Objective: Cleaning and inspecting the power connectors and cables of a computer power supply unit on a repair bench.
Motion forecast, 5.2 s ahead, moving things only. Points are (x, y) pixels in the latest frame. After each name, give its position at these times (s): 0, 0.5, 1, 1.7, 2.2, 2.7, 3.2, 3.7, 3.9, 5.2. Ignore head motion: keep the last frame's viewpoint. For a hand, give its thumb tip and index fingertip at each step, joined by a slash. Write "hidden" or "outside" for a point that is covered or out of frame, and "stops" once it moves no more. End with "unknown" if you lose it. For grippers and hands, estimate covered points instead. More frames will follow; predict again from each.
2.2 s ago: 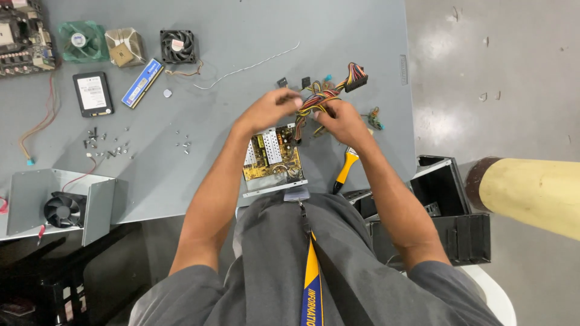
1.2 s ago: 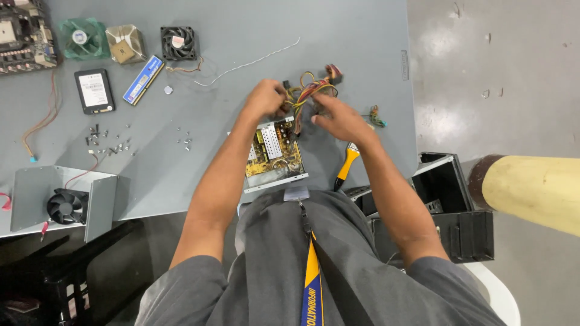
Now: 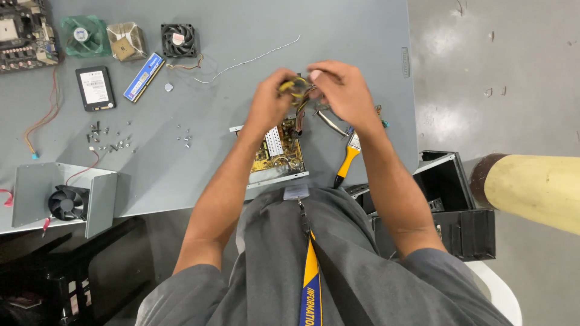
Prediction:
bundle of multicolored power cables: (304, 92) (302, 77) (317, 88) (295, 70) (297, 72) (306, 75) (305, 79) (306, 81) (307, 85) (312, 90)
left hand: (294, 91)/(300, 79) (284, 105)/(283, 105) (305, 88)/(308, 85) (276, 80)/(280, 73) (279, 81)/(285, 71) (294, 86)/(289, 78) (293, 89)/(295, 72) (283, 94)/(293, 82) (283, 96)/(294, 85) (287, 122)/(289, 118)
right hand: (313, 74)/(305, 68) (290, 111)/(292, 82) (321, 99)/(321, 92) (474, 114)/(474, 125) (448, 141)/(451, 148) (390, 107)/(391, 103) (285, 121)/(289, 112) (289, 121)/(289, 109) (293, 124)/(291, 114) (293, 130)/(297, 123)

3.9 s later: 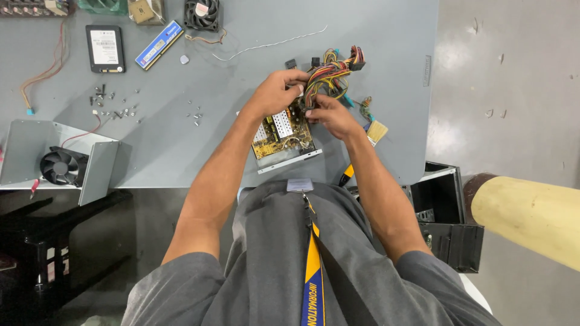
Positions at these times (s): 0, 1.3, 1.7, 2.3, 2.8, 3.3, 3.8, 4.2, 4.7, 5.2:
bundle of multicolored power cables: (328, 76) (332, 82) (333, 84) (336, 90) (335, 88) (337, 81) (347, 107) (350, 111) (361, 114) (360, 116)
left hand: (304, 84)/(316, 74) (303, 111)/(304, 107) (301, 114)/(304, 108) (310, 119)/(305, 112) (313, 121)/(307, 114) (316, 125)/(307, 121) (319, 133)/(310, 124) (322, 135)/(311, 126) (320, 139)/(317, 125) (321, 143)/(318, 138)
right hand: (307, 114)/(306, 104) (308, 121)/(312, 113) (309, 122)/(312, 114) (316, 121)/(312, 115) (312, 115)/(312, 114) (313, 106)/(317, 108) (319, 133)/(318, 122) (323, 133)/(324, 126) (332, 137)/(340, 134) (343, 137)/(339, 136)

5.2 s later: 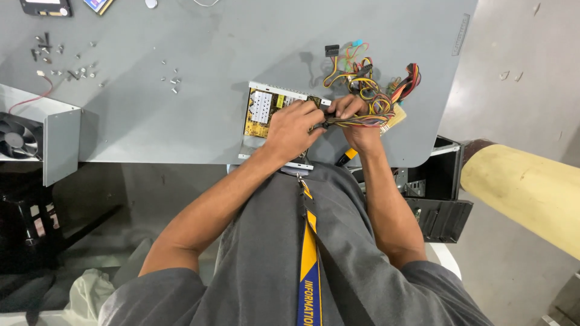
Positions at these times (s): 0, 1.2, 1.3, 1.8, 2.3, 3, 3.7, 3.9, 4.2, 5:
bundle of multicolored power cables: (372, 100) (362, 95) (363, 96) (363, 95) (366, 99) (359, 87) (357, 78) (358, 76) (356, 74) (347, 64)
left hand: (322, 127)/(320, 123) (318, 117)/(323, 110) (319, 121)/(323, 113) (311, 124)/(322, 115) (308, 96)/(300, 92) (311, 95)/(301, 92) (311, 98)/(301, 95) (310, 97)/(301, 95) (308, 96)/(301, 96) (304, 96)/(297, 94)
right hand: (349, 125)/(344, 120) (333, 120)/(331, 116) (333, 120)/(331, 114) (321, 119)/(327, 117) (324, 122)/(333, 119) (316, 109)/(323, 107) (317, 99)/(320, 107) (312, 102)/(323, 107) (323, 107)/(324, 105) (333, 103)/(327, 104)

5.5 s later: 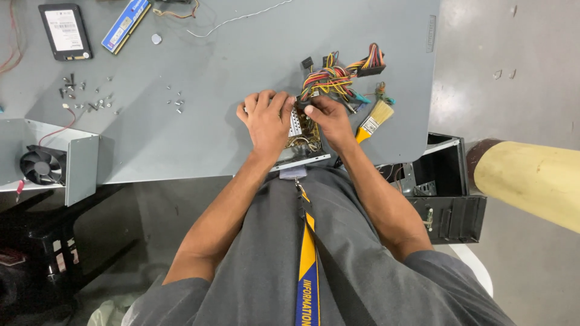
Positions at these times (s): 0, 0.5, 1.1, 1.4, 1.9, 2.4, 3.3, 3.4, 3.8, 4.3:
bundle of multicolored power cables: (333, 78) (331, 70) (334, 72) (334, 70) (331, 70) (329, 71) (324, 70) (326, 73) (326, 73) (322, 67)
left hand: (292, 98)/(285, 99) (295, 98)/(288, 100) (297, 98)/(289, 99) (296, 96)/(289, 99) (297, 104)/(298, 97) (306, 114)/(306, 100) (305, 116)/(300, 101) (305, 116)/(300, 99) (307, 114)/(300, 102) (308, 99)/(301, 100)

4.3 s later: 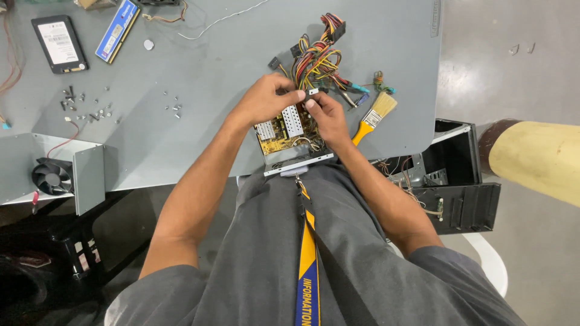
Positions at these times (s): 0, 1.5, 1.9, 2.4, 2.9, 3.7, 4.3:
bundle of multicolored power cables: (316, 61) (312, 64) (313, 63) (313, 63) (313, 62) (310, 59) (319, 41)
left hand: (303, 95)/(297, 96) (300, 87)/(297, 101) (301, 90)/(299, 97) (304, 95)/(297, 99) (303, 96)/(297, 102) (303, 117)/(278, 105) (287, 112)/(266, 104)
right hand: (310, 99)/(305, 105) (316, 101)/(312, 116) (312, 96)/(309, 114) (309, 104)/(311, 106) (310, 104)/(311, 113) (343, 71)/(350, 67) outside

